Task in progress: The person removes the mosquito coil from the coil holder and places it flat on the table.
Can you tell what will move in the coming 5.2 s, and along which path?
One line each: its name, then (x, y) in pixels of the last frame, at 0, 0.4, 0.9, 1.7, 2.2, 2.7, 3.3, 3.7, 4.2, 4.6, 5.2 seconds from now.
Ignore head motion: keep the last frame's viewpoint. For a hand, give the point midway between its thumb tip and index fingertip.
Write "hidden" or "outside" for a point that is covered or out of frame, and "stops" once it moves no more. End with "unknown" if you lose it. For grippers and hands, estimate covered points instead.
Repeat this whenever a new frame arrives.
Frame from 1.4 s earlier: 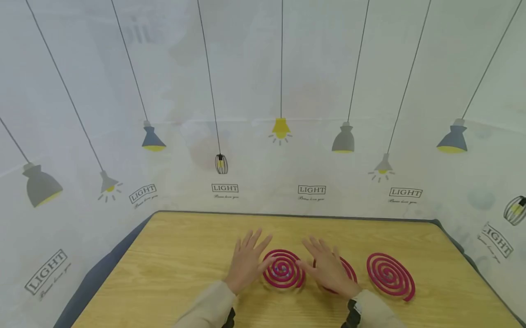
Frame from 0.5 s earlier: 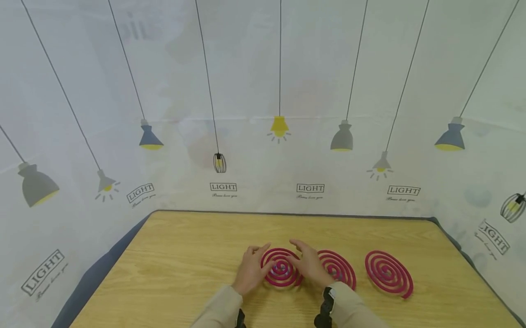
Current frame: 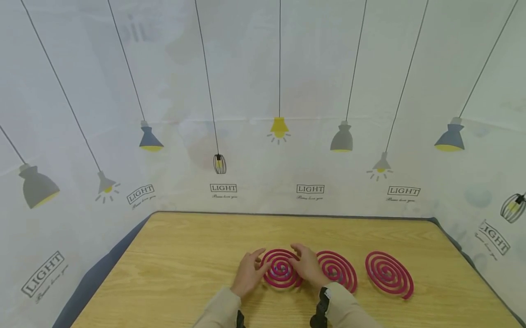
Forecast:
pink spiral mosquito coil: (282, 269) (281, 269) (277, 269) (273, 269) (273, 269) (272, 267) (270, 265) (270, 261) (270, 259) (271, 257) (273, 251)
small metal coil holder: (281, 272) (280, 272) (277, 272) (272, 271) stops
left hand: (269, 251) (266, 253) (263, 255) (259, 256) (258, 256) (257, 256) (256, 254) (256, 250) (255, 249) (254, 246) (257, 241)
right hand: (289, 247) (290, 250) (287, 252) (285, 252) (285, 253) (283, 251) (283, 250) (283, 247) (283, 245) (285, 240) (287, 237)

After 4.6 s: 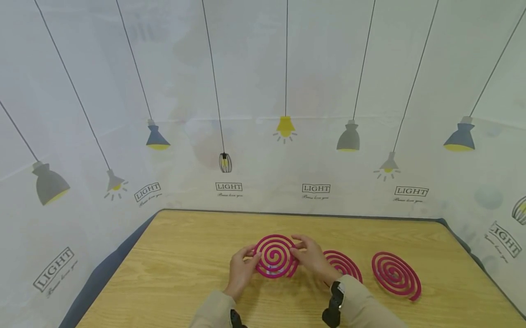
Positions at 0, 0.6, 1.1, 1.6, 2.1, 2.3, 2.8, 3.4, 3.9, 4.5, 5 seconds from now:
pink spiral mosquito coil: (276, 256) (278, 250) (277, 248) (276, 245) (275, 241) (275, 241) (275, 239) (271, 241) stops

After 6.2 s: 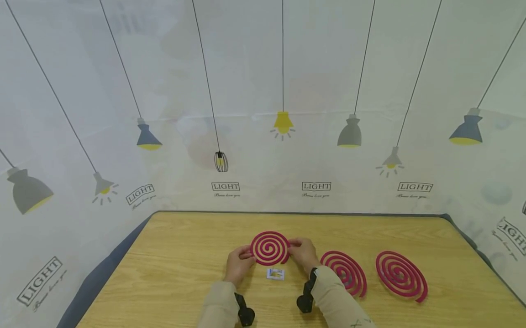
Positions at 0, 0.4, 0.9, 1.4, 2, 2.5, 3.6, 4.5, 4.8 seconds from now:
left hand: (255, 248) (254, 247) (249, 243) (251, 239) (278, 244) (307, 253) (321, 263) (316, 267) (311, 266)
right hand: (288, 242) (288, 241) (290, 236) (291, 234) (310, 236) (336, 238) (343, 255) (343, 259) (338, 258)

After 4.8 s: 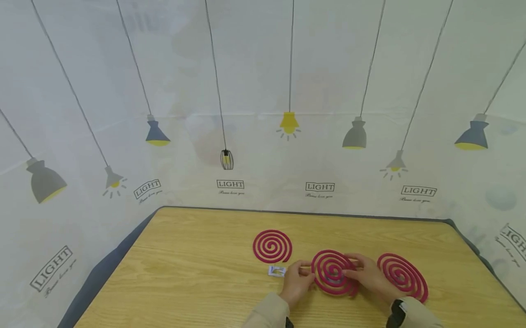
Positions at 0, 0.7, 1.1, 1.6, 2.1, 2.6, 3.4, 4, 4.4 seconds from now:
pink spiral mosquito coil: (334, 272) (322, 271) (319, 271) (318, 270) (318, 270) (319, 269) (319, 268) (320, 265) (320, 263)
small metal coil holder: (334, 279) (322, 278) stops
left hand: (312, 265) (301, 265) (298, 266) (297, 264) (299, 259) (300, 258) (299, 257) (301, 254) (300, 251)
right hand: (340, 258) (328, 256) (324, 256) (325, 255) (331, 255) (333, 258) (333, 257) (336, 254) (336, 250)

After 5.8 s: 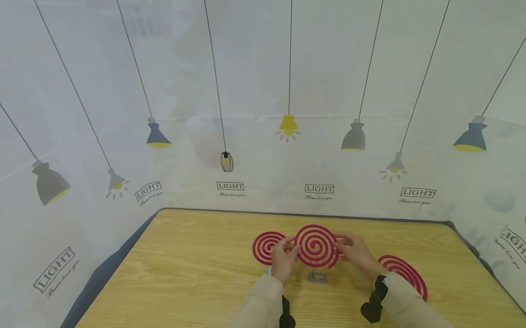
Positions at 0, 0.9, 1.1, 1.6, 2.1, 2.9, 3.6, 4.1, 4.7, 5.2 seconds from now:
left hand: (297, 237) (294, 238) (293, 237) (293, 237) (294, 240) (296, 245) (297, 246) stops

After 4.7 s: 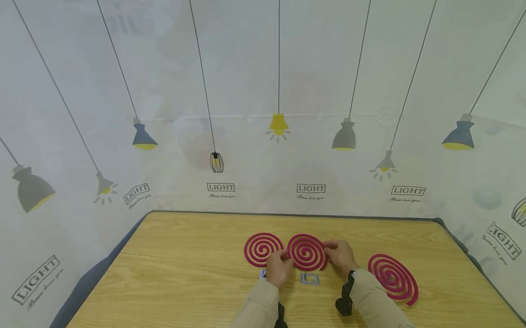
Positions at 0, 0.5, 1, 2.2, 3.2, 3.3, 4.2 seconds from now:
left hand: (290, 250) (290, 251) (291, 252) (293, 248) (315, 249) (319, 250) (347, 267)
right hand: (322, 243) (323, 244) (322, 243) (324, 243) (342, 239) (346, 238) (377, 242)

